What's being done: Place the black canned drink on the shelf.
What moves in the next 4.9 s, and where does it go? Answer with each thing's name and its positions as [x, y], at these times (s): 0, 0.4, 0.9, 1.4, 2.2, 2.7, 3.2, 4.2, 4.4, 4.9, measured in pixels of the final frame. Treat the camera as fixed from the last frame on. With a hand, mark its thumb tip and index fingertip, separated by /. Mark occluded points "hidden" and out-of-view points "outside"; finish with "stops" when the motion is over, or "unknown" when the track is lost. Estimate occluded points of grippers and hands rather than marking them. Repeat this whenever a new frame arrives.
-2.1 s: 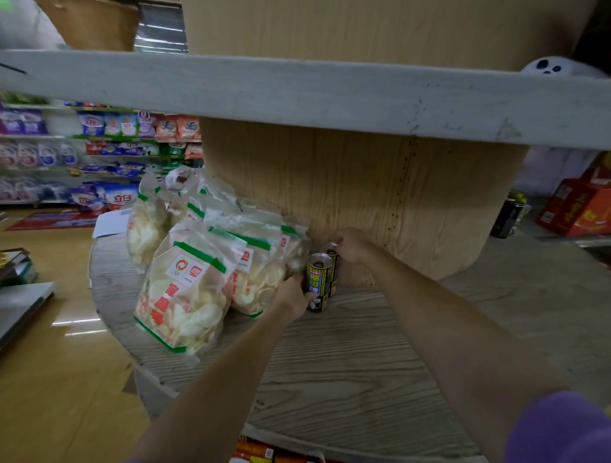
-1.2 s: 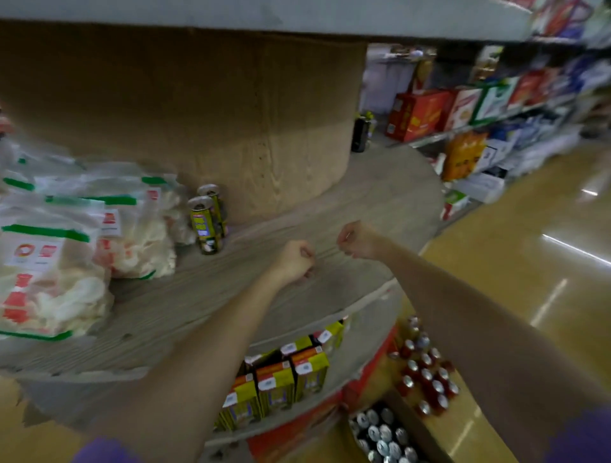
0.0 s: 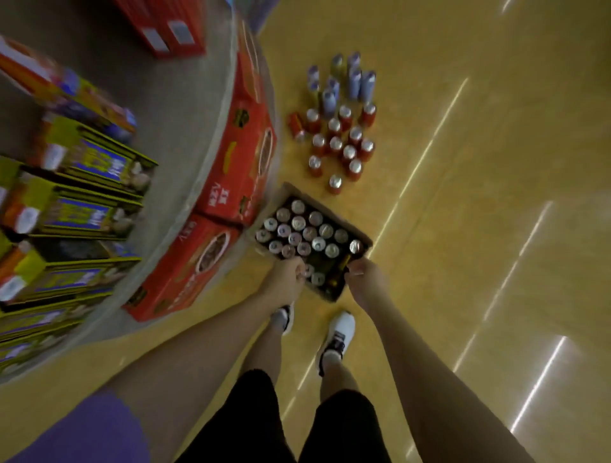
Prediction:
black and yellow drink can: [318, 279] [318, 279] [316, 277] [323, 269] [313, 278] [264, 264] hidden hidden hidden hidden
left hand: [302, 275]/[298, 275] [295, 267]/[298, 265] [303, 273]/[305, 268] [300, 269]/[303, 265] [297, 274]/[298, 271] [236, 259]/[238, 241] unknown
right hand: [352, 278]/[351, 273] [325, 280]/[327, 277] [312, 279]/[320, 274] [320, 281]/[328, 269] [309, 286]/[315, 270] [251, 255]/[257, 247] unknown

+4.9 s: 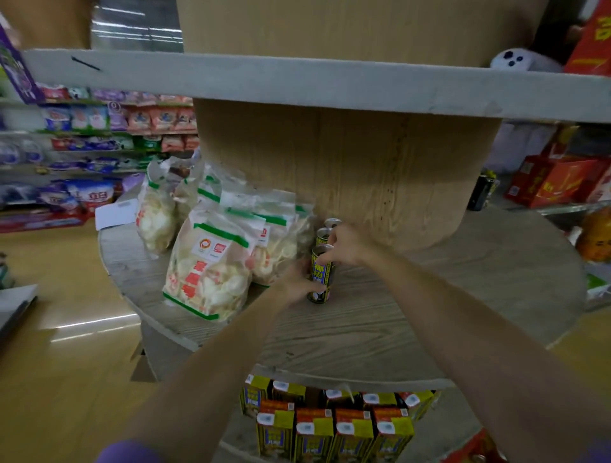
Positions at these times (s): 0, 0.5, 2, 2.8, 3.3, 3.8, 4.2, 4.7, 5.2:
black and yellow drink can: [322, 274] [319, 269] [319, 259] stops
left hand: [320, 291]/[317, 270] [323, 277]/[313, 265] outside outside outside outside outside outside outside
right hand: [315, 262]/[334, 252] [312, 258]/[327, 231] outside outside outside outside outside outside outside

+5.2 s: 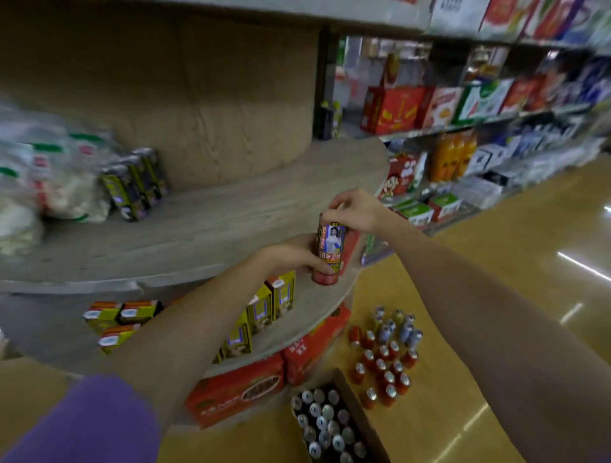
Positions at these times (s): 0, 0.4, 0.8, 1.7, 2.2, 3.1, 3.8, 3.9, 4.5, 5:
black and yellow drink can: [330, 248] [236, 218] [126, 228] [69, 217] [90, 207] [107, 202] stops
left hand: [332, 278]/[336, 259] [238, 237]/[244, 218] [139, 242]/[134, 211] [78, 235]/[62, 215] [102, 226]/[84, 209] [100, 249]/[99, 249] [256, 321]/[256, 327] [285, 328]/[283, 334] [330, 398]/[326, 401] [318, 413]/[320, 414]
right hand: [320, 219]/[329, 219] [227, 177]/[237, 182] [89, 185]/[134, 191] [36, 200]/[70, 183] [71, 196]/[90, 178] [131, 233]/[128, 237] [296, 335]/[288, 338] [322, 345]/[318, 343] [364, 424]/[361, 427] [323, 432]/[328, 441]

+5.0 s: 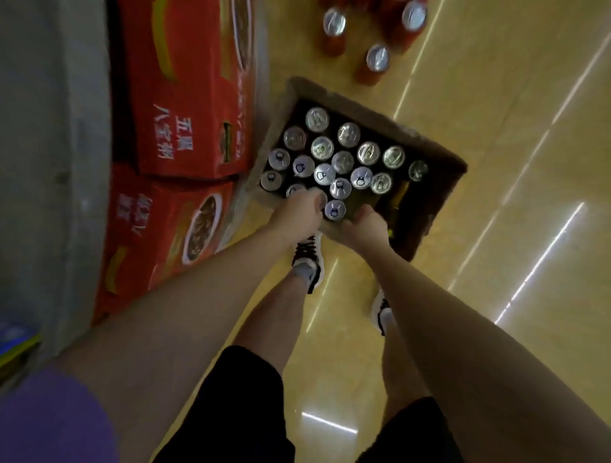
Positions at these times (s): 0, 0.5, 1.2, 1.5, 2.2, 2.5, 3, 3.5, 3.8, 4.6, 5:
black and yellow drink can: [334, 210] [333, 210] [354, 236] [471, 401] hidden hidden hidden hidden hidden hidden hidden
left hand: [315, 209]/[319, 208] [307, 198]/[310, 199] [317, 220]/[326, 219] [382, 328]/[385, 294] unknown
right hand: [341, 224]/[353, 222] [323, 213]/[342, 210] [345, 261]/[364, 213] outside/[484, 280] unknown

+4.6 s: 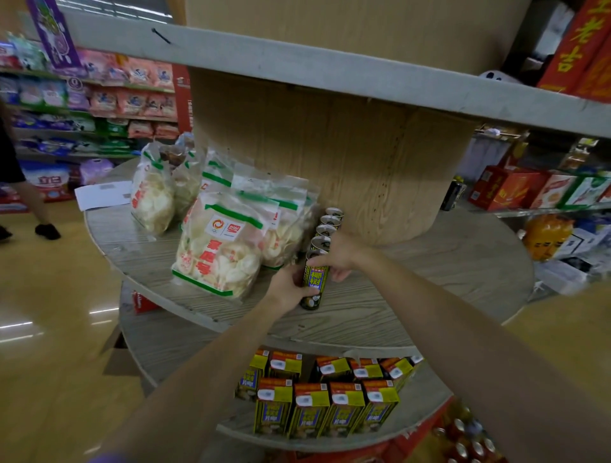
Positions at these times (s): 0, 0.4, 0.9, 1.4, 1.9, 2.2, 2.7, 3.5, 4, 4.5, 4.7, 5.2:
black and yellow drink can: outside outside outside outside outside outside outside outside outside [578, 393] [592, 359] [563, 303]
left hand: [318, 295]/[311, 276] [308, 294]/[304, 292] [379, 329]/[383, 331] [524, 422]/[519, 424] outside outside outside outside outside [563, 409]/[541, 388] [590, 372]/[569, 349] [570, 302]/[543, 282]
right hand: [306, 264]/[328, 264] [317, 276]/[333, 278] [419, 340]/[414, 339] [575, 452]/[571, 455] outside outside outside outside outside [568, 385]/[558, 372] [587, 343]/[581, 336] [560, 260]/[548, 273]

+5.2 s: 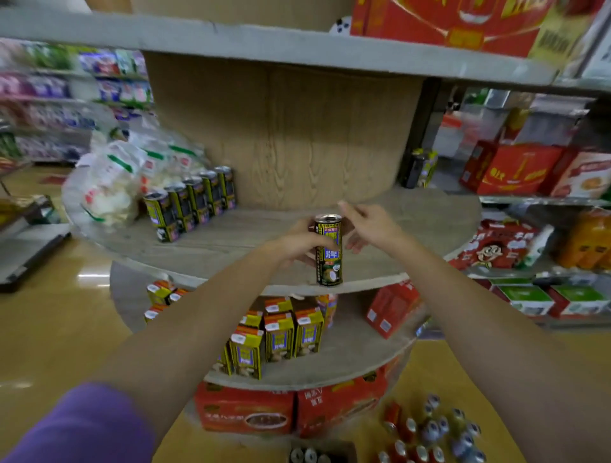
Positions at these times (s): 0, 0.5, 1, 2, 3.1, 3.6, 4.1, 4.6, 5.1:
black and yellow drink can: [328, 250] [240, 206] [219, 204] [238, 185] [221, 184] hidden hidden hidden hidden
left hand: [336, 250]/[333, 232] [248, 205]/[253, 187] [224, 193]/[226, 183] [225, 170]/[238, 171] [291, 272]/[292, 275] [348, 402]/[347, 409] outside outside outside
right hand: [337, 208]/[342, 224] [236, 230]/[250, 221] [214, 225]/[235, 221] [232, 204]/[253, 197] [317, 298]/[311, 296] [371, 452]/[372, 449] outside outside outside

